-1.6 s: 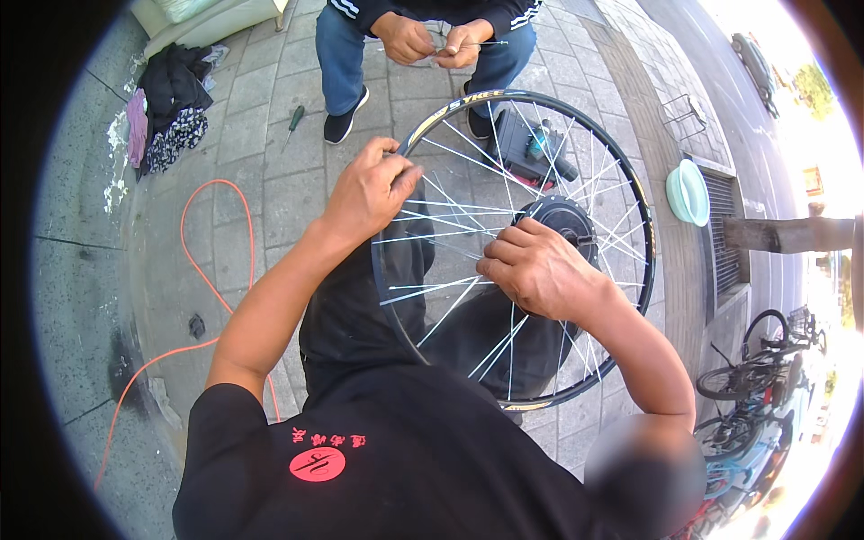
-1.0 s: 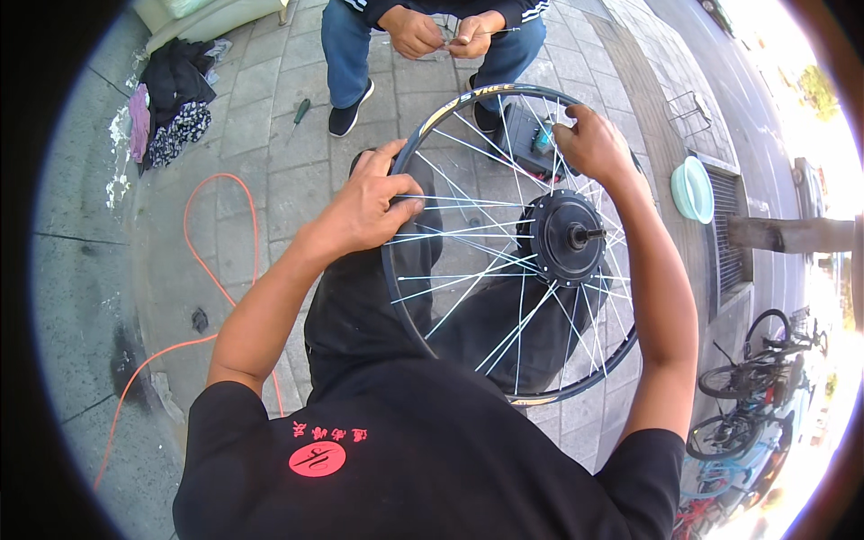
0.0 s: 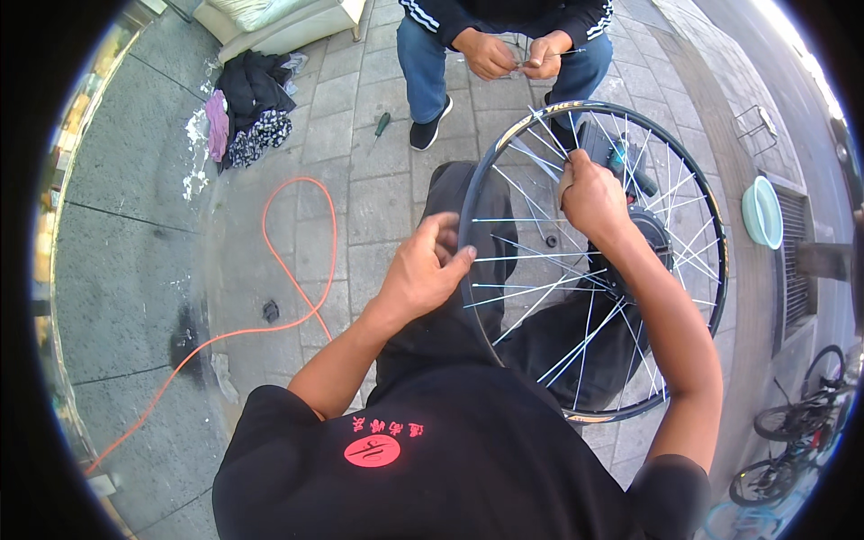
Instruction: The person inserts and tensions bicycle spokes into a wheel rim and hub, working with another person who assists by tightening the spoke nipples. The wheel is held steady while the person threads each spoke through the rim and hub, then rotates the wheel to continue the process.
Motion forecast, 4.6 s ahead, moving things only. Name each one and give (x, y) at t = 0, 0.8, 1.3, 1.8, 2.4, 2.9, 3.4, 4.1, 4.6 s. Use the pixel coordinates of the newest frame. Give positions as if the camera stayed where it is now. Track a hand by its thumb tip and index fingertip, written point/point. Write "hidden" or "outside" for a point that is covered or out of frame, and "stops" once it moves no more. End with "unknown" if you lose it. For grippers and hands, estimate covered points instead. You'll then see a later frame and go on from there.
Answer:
black spoked bicycle wheel with hub motor: (594, 259) (598, 260) (615, 237) (570, 264) (574, 258) stops
left hand: (472, 253)/(452, 229) (476, 293)/(457, 253) (487, 152)/(489, 124) (476, 146)/(470, 125) (469, 144)/(464, 120) (477, 143)/(472, 109) (562, 140)/(567, 148) (619, 191)/(610, 195) (606, 172)/(612, 173)
right hand: (571, 163)/(575, 167) (723, 221)/(715, 239) (741, 270)/(734, 282) (676, 344)/(669, 352) (566, 178)/(570, 177) (604, 155)/(603, 174) (600, 165)/(589, 162) (655, 217)/(642, 207) (608, 146)/(594, 129)

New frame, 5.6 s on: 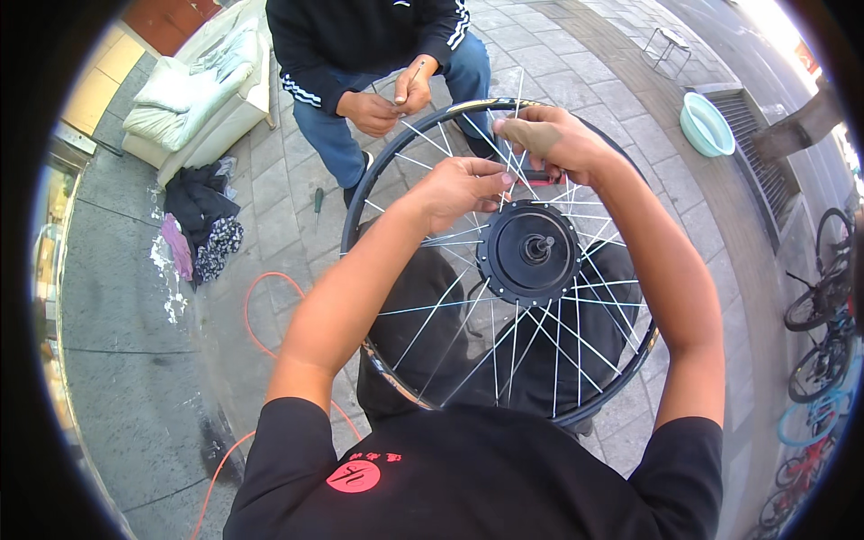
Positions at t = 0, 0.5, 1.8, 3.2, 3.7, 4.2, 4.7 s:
left hand: (510, 176)/(511, 181) (456, 200)/(458, 197) (351, 220)/(345, 204) (399, 182)/(398, 181) (421, 183)/(433, 179) stops
right hand: (510, 140)/(514, 147) (551, 172)/(552, 168) (489, 175)/(491, 171) (469, 200)/(464, 196) (523, 149)/(515, 147) (498, 151)/(472, 120) (487, 155)/(441, 126)

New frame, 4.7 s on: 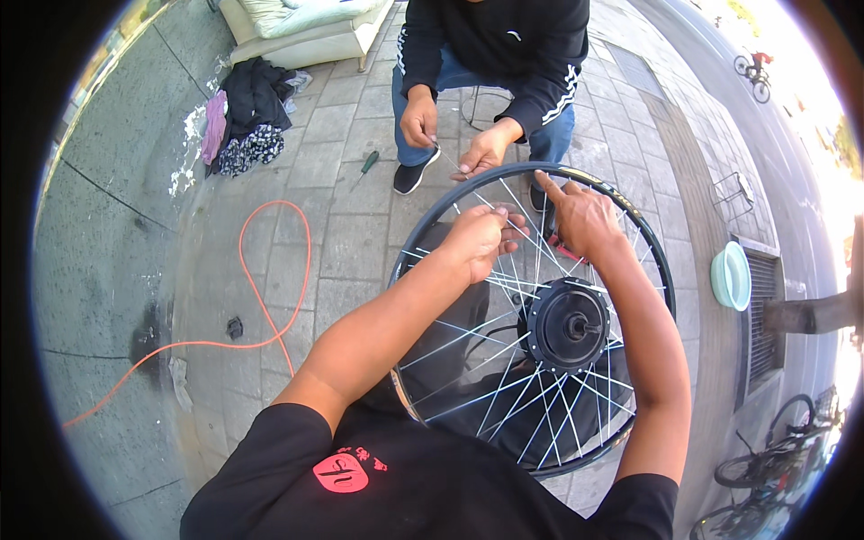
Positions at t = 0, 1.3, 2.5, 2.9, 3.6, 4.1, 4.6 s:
left hand: (504, 211)/(513, 212) (474, 207)/(461, 192) (470, 213)/(450, 204) stops
right hand: (564, 219)/(540, 172) (522, 224)/(515, 226) stops

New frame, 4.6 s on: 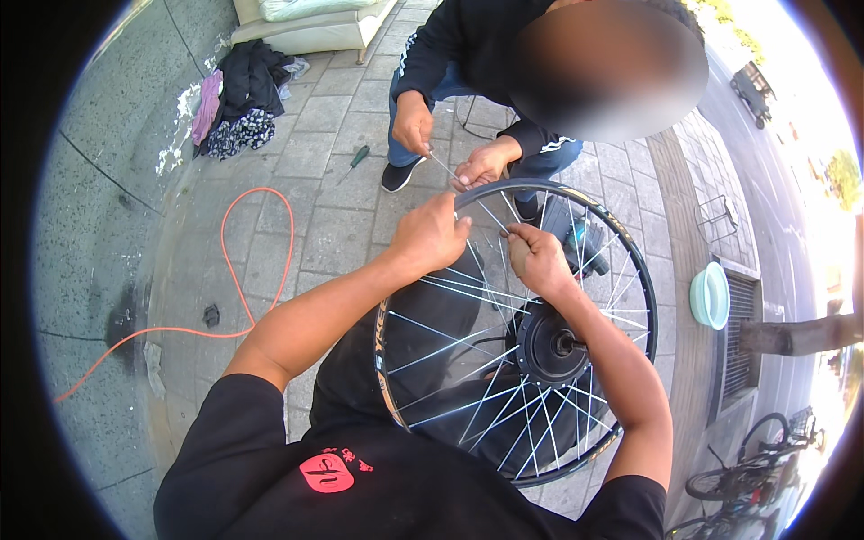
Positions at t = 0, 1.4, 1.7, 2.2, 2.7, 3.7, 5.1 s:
left hand: (467, 220)/(449, 207) (468, 219)/(449, 206) (467, 218)/(450, 206) (466, 220)/(449, 206) (465, 220)/(447, 205) (463, 219)/(449, 203) (455, 198)/(452, 192)
right hand: (512, 235)/(503, 235) (512, 234)/(505, 235) (512, 237)/(506, 231) (515, 232)/(508, 225) (510, 236)/(502, 228) (509, 233)/(502, 228) (492, 241)/(483, 225)

